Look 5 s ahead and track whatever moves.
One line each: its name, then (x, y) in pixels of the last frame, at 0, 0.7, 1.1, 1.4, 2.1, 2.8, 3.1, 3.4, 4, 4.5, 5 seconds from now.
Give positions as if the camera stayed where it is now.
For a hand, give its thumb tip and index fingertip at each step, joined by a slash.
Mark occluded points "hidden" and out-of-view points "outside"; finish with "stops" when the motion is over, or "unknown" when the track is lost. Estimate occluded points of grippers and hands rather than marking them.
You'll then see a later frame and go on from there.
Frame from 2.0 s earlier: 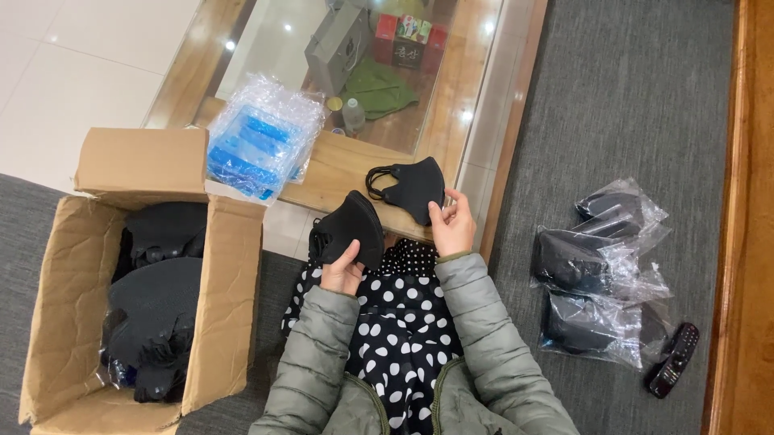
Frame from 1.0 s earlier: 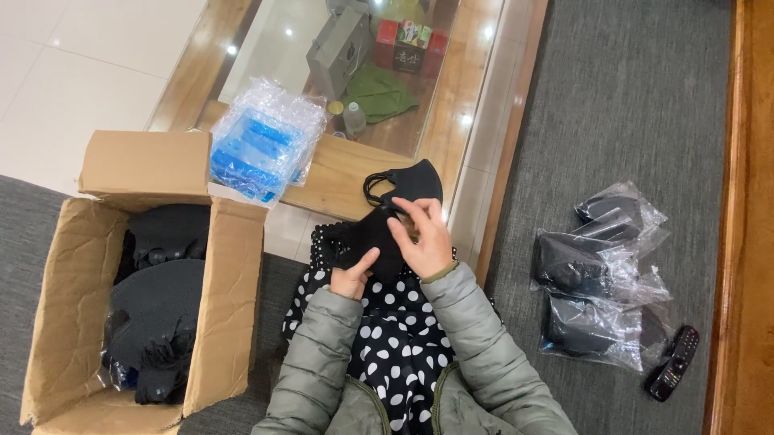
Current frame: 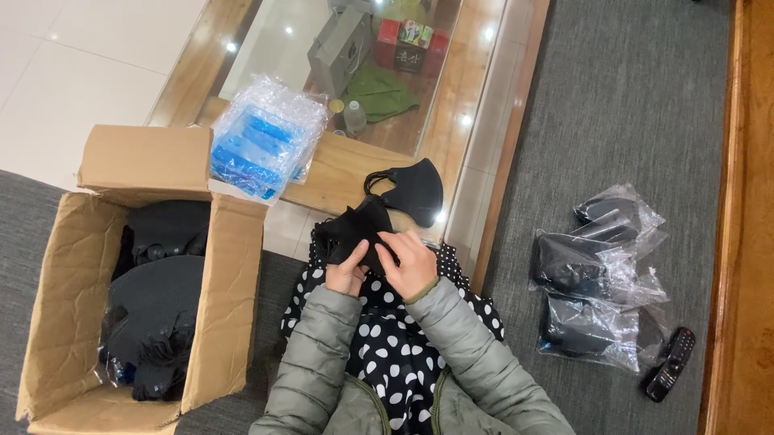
black face mask: (365, 232) (398, 195) (412, 192) (412, 190) (413, 189) (413, 189) (413, 189) (413, 189) hidden hidden hidden
black face mask: hidden hidden hidden hidden hidden hidden (366, 233) (366, 233) (410, 191) stops
left hand: (371, 241)/(359, 229) (357, 241)/(349, 225) (355, 243)/(349, 227) (357, 244)/(351, 228) (363, 242)/(355, 227) (384, 251)/(370, 240) (369, 239)/(360, 229) (373, 246)/(358, 227) (352, 241)/(347, 228) (360, 242)/(353, 224) (354, 238)/(347, 220)
right hand: (377, 244)/(378, 236) (418, 209)/(424, 205) (431, 203)/(438, 197) (431, 203)/(441, 192) (427, 204)/(428, 195) (381, 228)/(384, 227) (375, 246)/(375, 236) (383, 240)/(386, 231) (432, 204)/(435, 199) (429, 204)/(441, 191) (428, 202)/(443, 186)

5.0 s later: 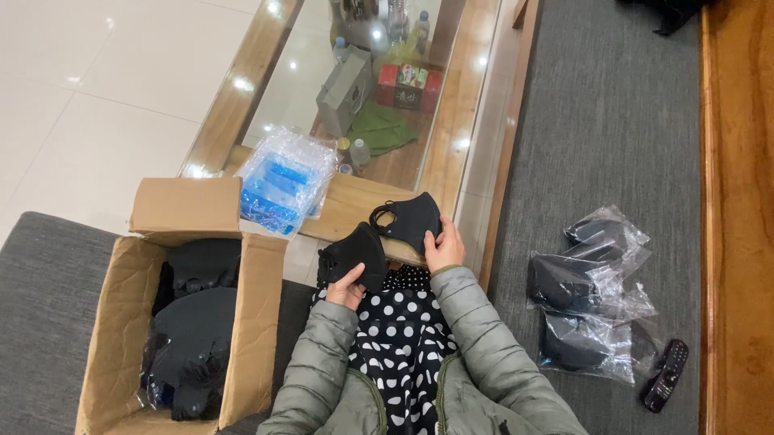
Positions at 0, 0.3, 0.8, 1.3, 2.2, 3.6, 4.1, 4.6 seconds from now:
stack of black face masks: (356, 255) (354, 255) (383, 265) (390, 263) (352, 269) (361, 260) (367, 260) (368, 260)
black face mask: hidden hidden hidden (399, 258) (386, 241) (411, 218) stops
left hand: (364, 267)/(357, 251) (361, 266)/(354, 252) (393, 281)/(377, 273) (412, 269)/(385, 258) (373, 272)/(354, 258) (369, 270)/(357, 256) stops
right hand: (428, 232)/(441, 217) (430, 232)/(441, 217) (408, 233)/(408, 222) (414, 240)/(411, 226) (407, 249)/(407, 245) (420, 229)/(419, 218) unknown

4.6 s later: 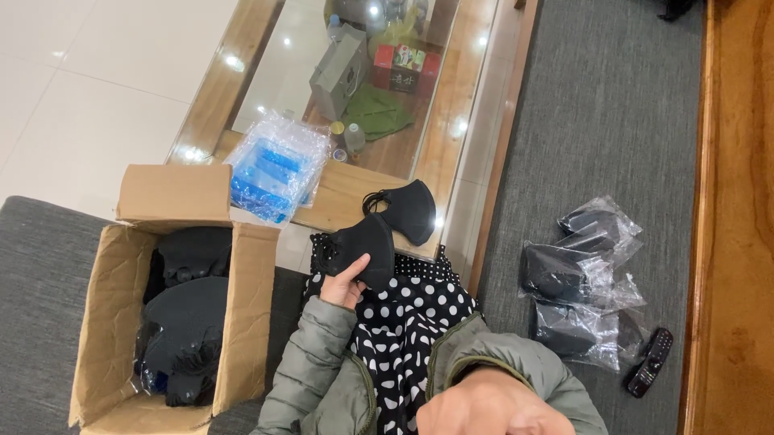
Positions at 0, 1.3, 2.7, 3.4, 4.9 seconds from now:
stack of black face masks: (363, 249) (348, 249) (353, 243) (361, 238) (349, 242)
black face mask: hidden (367, 248) (409, 207) stops
left hand: (367, 259)/(354, 241) (377, 246)/(354, 236) (365, 253)/(351, 240) (373, 247)/(360, 234) (371, 251)/(354, 236)
right hand: outside (380, 257)/(385, 245) (423, 222)/(433, 207) (380, 250)/(395, 212) (389, 243)/(396, 235)

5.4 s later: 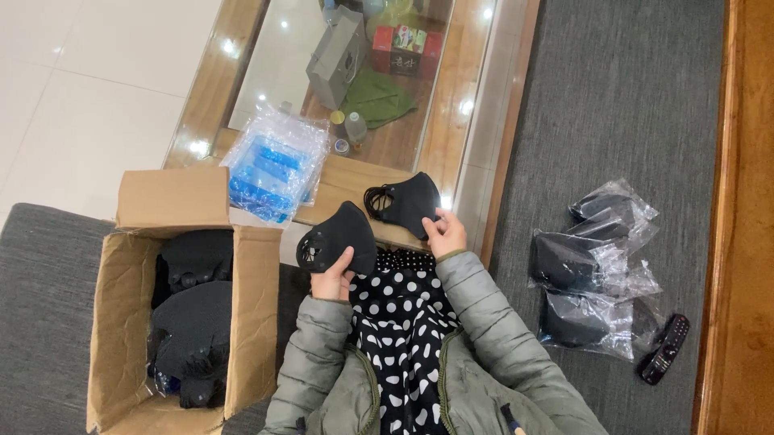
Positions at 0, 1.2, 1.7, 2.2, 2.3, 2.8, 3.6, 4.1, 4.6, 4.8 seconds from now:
stack of black face masks: (341, 239) (360, 241) (370, 249) (366, 253) (361, 250) (351, 243) (343, 240) (351, 240) (353, 240) (359, 240)
black face mask: hidden hidden hidden (372, 255) (368, 253) (368, 247) (410, 203) stops
left hand: (355, 246)/(338, 236) (372, 247)/(354, 234) (389, 256)/(366, 237) (389, 247)/(372, 234) (381, 247)/(363, 234) (377, 249)/(358, 233) (357, 247)/(339, 237) (362, 245)/(344, 234) (365, 241)/(345, 232) (373, 242)/(352, 230)
right hand: (424, 220)/(432, 212) (429, 217)/(434, 203) (393, 233)/(394, 212) (387, 242)/(390, 236) (385, 246)/(388, 239) (392, 242)/(391, 235) (427, 219)/(435, 206) (427, 221)/(434, 203) (425, 217)/(427, 207) (389, 239)/(399, 208)

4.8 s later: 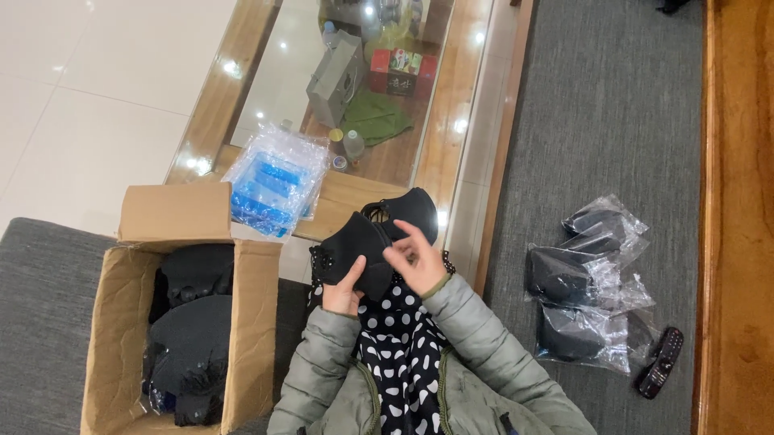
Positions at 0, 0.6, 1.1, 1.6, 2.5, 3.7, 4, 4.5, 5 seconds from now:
stack of black face masks: (357, 253) (371, 265) (363, 262) (350, 257) (343, 251) (367, 256) (371, 262) (366, 266) (352, 259)
black face mask: hidden hidden (371, 260) (367, 257) (410, 216) stops
left hand: (370, 254)/(350, 243) (390, 278)/(374, 259) (388, 270)/(370, 253) (372, 263)/(356, 248) (359, 259)/(342, 252) (378, 261)/(354, 251) (388, 270)/(364, 254) (387, 268)/(363, 253) (376, 265)/(357, 249)
right hand: (387, 251)/(396, 222) (393, 247)/(393, 228) (388, 257)/(391, 248) (393, 251)/(389, 247) (425, 238)/(438, 219) (409, 234)/(408, 222) (402, 240)/(402, 224) (387, 252)/(392, 250) (390, 257)/(387, 252)

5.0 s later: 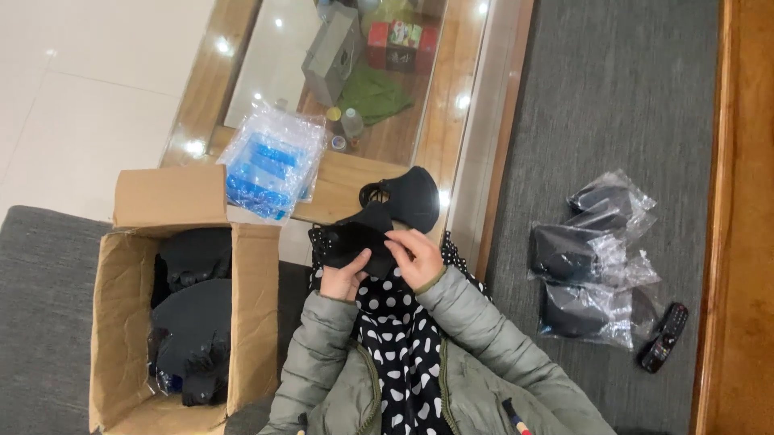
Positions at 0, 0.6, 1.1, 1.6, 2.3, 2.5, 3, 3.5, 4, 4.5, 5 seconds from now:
stack of black face masks: (351, 242) (331, 236) (342, 235) (354, 237) (368, 241) (370, 246) (370, 251) (348, 240) (334, 237) (334, 234) (345, 235)
black face mask: (365, 243) (406, 196) (406, 195) (407, 195) (408, 193) (408, 193) (408, 193) (408, 193) (408, 193) hidden hidden
black face mask: hidden hidden hidden hidden hidden hidden (377, 249) (364, 237) (384, 214) (406, 195) (407, 196)
left hand: (375, 247)/(356, 231) (342, 242)/(328, 235) (356, 243)/(336, 232) (366, 242)/(346, 228) (381, 249)/(362, 234) (386, 251)/(370, 236) (388, 254)/(374, 245) (369, 240)/(354, 232) (356, 242)/(335, 233) (351, 241)/(330, 235) (361, 242)/(340, 231)
right hand: (389, 239)/(386, 234) (425, 211)/(432, 203) (417, 218)/(431, 193) (416, 218)/(429, 192) (399, 218)/(398, 200) (393, 226)/(394, 205) (392, 227)/(392, 223) (378, 251)/(379, 240) (400, 223)/(400, 223) (424, 211)/(430, 205) (426, 212)/(439, 191)

